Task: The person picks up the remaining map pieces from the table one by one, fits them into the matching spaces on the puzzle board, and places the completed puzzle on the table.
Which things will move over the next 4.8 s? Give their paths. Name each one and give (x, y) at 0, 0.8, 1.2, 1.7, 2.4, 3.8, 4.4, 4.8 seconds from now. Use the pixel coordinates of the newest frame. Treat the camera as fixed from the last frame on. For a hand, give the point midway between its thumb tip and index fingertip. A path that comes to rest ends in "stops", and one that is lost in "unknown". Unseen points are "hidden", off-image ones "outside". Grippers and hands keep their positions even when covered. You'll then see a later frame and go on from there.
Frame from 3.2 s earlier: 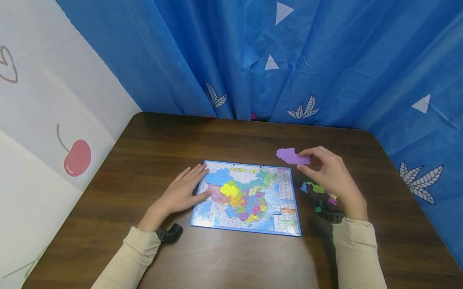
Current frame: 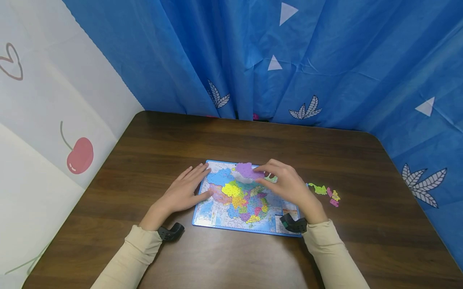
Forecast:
large purple map piece: (249, 171) (237, 178) (234, 181) (229, 183) (223, 188) (219, 193) stops
right hand: (256, 179) (242, 186) (239, 189) (233, 191) (228, 196) (221, 204) stops

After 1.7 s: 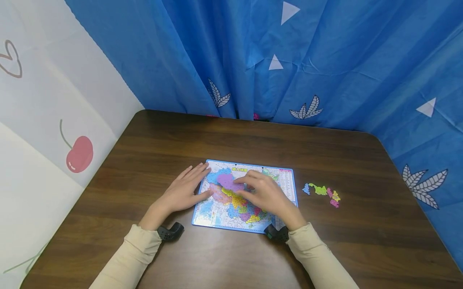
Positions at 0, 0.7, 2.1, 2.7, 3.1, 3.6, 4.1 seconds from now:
large purple map piece: (229, 183) (223, 188) (219, 192) stops
right hand: (234, 191) (228, 196) (221, 204) stops

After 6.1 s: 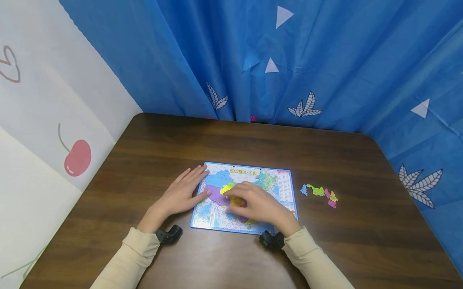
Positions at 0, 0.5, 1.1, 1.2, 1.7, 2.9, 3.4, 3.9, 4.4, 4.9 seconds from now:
right hand: (224, 207) (230, 203) (238, 197) (239, 197) (243, 195) (260, 186) (269, 180) (278, 176) (288, 173) (299, 173)

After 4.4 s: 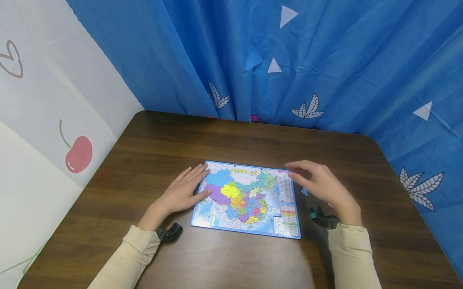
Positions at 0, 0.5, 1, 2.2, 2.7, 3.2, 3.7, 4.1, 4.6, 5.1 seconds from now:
light green map piece: (319, 192) (319, 192) (319, 192) (317, 189) (317, 188) (316, 186) (313, 182) (310, 178) (304, 175) (297, 173)
right hand: (290, 174) (300, 174) (306, 177) (314, 189) (316, 192) (315, 190) (312, 185) (309, 180) (303, 177) (296, 175)

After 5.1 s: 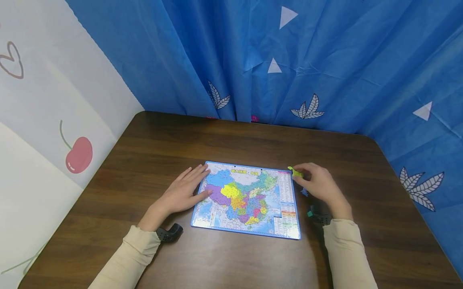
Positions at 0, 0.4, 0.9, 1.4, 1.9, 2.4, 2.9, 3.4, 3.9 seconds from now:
light green map piece: (297, 173) (291, 172) (285, 172) (280, 173) (276, 175) (273, 175) stops
right hand: (296, 175) (290, 174) (284, 174) (278, 175) (274, 176) (271, 177) (270, 178) stops

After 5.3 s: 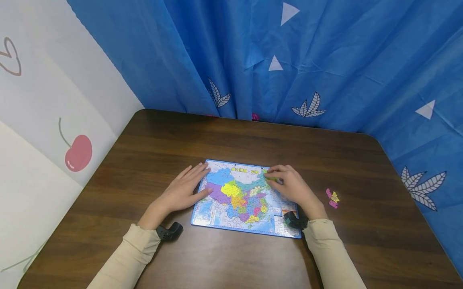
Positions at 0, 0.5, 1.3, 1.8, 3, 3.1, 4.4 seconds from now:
right hand: (266, 180) (267, 181) (271, 176) (279, 179) (300, 185) (300, 185) (308, 188)

